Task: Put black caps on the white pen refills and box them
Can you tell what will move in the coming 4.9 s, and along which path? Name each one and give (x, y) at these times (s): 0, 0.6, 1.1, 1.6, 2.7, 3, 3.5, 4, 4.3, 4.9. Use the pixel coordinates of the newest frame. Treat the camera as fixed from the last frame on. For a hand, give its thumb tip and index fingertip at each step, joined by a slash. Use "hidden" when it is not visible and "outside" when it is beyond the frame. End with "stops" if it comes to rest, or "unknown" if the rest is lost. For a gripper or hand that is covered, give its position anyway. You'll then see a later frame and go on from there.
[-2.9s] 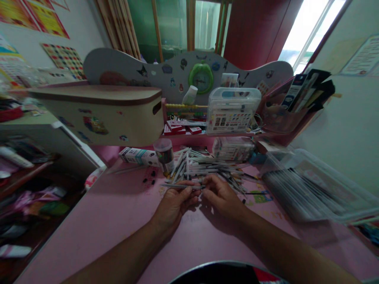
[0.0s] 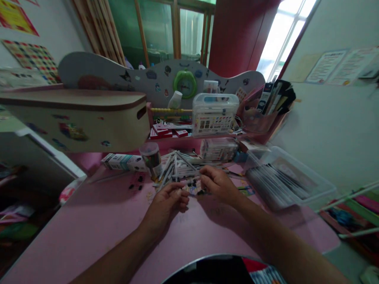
white pen barrel: (176, 189) (158, 178) (172, 186) hidden (187, 191) (186, 190) (187, 189) (187, 194) (209, 169) (276, 171)
left hand: (185, 190)/(183, 187) (163, 177)/(165, 179) (177, 186)/(177, 184) unknown
right hand: (201, 177)/(200, 180) (209, 168)/(206, 170) (200, 179)/(199, 180) (201, 178)/(200, 179) (195, 184)/(196, 186) (194, 182)/(195, 185) (193, 181)/(195, 185) (195, 193)/(193, 197) (227, 168)/(225, 172) (289, 183)/(292, 187)

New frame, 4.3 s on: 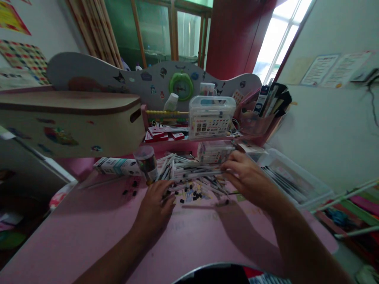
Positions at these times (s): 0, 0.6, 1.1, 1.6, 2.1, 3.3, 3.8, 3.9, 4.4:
white pen barrel: (205, 174) (273, 174) hidden hidden hidden hidden hidden hidden hidden
white pen barrel: hidden hidden hidden hidden (174, 187) (171, 197) (166, 195) (167, 194) (167, 189)
thin black-ink pen refill: hidden hidden hidden hidden hidden hidden (213, 185) (213, 181) (199, 183)
left hand: (172, 196)/(176, 183) (173, 195)/(176, 186) (173, 194)/(176, 188) (167, 192)/(172, 187) (170, 195)/(175, 189) (177, 191)/(179, 196) (178, 194)/(177, 194) (175, 192)/(176, 192) (166, 189)/(169, 188)
right hand: (224, 172)/(222, 177) (286, 186)/(289, 190) (277, 184)/(287, 194) (223, 183)/(223, 189) (213, 191)/(213, 190) (227, 196)/(227, 199) (214, 187)/(214, 189) (215, 184)/(215, 186) (218, 177)/(222, 180)

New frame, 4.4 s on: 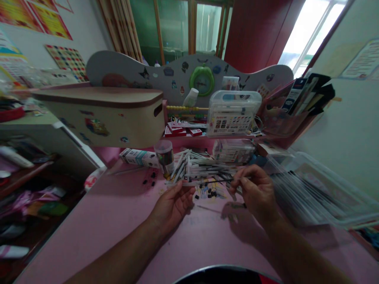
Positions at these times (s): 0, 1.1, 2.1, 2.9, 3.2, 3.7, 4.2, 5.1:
white pen barrel: (184, 184) (189, 192) (184, 188) (186, 189) stops
left hand: (182, 184)/(185, 183) (190, 190)/(192, 189) (188, 187)/(190, 186) (191, 189)/(193, 187) stops
right hand: (238, 177)/(242, 181) (209, 196)/(211, 197) (212, 196)/(207, 194) (210, 199)/(206, 196) (209, 198)/(207, 197) (210, 197)/(208, 194) (211, 197)/(209, 198) unknown

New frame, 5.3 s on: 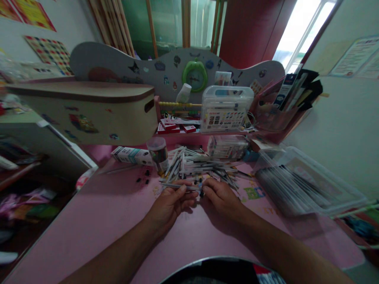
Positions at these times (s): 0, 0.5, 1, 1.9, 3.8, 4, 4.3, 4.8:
white pen barrel: (180, 187) (180, 187) (177, 188) (179, 188) (193, 189) (195, 191) (197, 193) (197, 194)
clear pen cap: hidden hidden hidden hidden hidden (216, 180) (211, 181) (205, 190)
left hand: (187, 187)/(188, 185) (188, 187)/(188, 185) (181, 183)/(183, 185) (180, 181)/(183, 181) (195, 192)/(197, 195) (197, 196)/(200, 199) (198, 197)/(202, 202) (195, 200)/(195, 207)
right hand: (204, 196)/(205, 200) (203, 196)/(205, 201) (224, 170)/(222, 173) (191, 203)/(189, 212) (213, 188)/(214, 187) (213, 182)/(214, 178) (209, 184)/(211, 179) (207, 193)/(202, 195)

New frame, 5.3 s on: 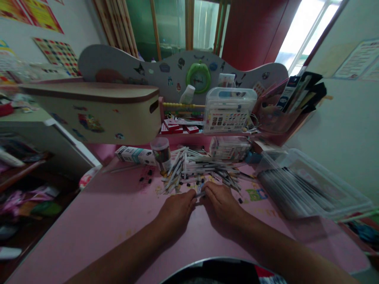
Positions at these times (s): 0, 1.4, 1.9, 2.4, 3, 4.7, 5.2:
white pen barrel: (198, 197) (295, 180) hidden hidden hidden hidden hidden
white pen barrel: hidden hidden hidden hidden hidden (186, 185) (175, 181)
left hand: (195, 200)/(196, 205) (186, 191)/(186, 170) (187, 192)/(189, 173) (187, 193)/(192, 175) (182, 186)/(184, 174) (189, 185)/(188, 182) (170, 174)/(173, 179)
right hand: (204, 197)/(202, 202) (293, 170)/(306, 187) (286, 193)/(299, 202) (288, 172)/(289, 175) (213, 175)/(211, 177) (194, 190)/(188, 183) (215, 176)/(210, 175)

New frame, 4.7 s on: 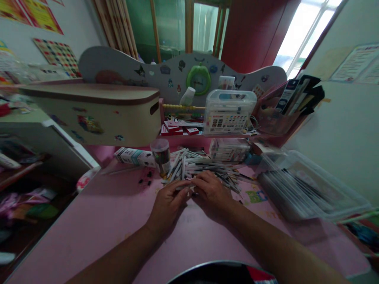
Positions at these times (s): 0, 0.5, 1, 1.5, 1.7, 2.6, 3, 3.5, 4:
white pen barrel: (186, 187) (175, 184) (174, 181) (178, 182) (179, 183) (182, 183) stops
thin black-ink pen refill: hidden (209, 179) (217, 175) (219, 193) (220, 193) hidden hidden hidden hidden
left hand: (189, 187)/(188, 184) (170, 176)/(173, 181) (175, 177)/(175, 179) (172, 180)/(174, 179) (172, 180)/(175, 179) (181, 185)/(182, 181) (175, 182)/(178, 181) (180, 184)/(181, 180) (181, 185)/(181, 180)
right hand: (195, 192)/(188, 185) (215, 178)/(210, 177) (217, 175)/(213, 177) (214, 194)/(208, 195) (215, 194)/(209, 194) (213, 180)/(201, 177) (213, 188)/(207, 182) (206, 190)/(205, 195) (204, 188)/(206, 180)

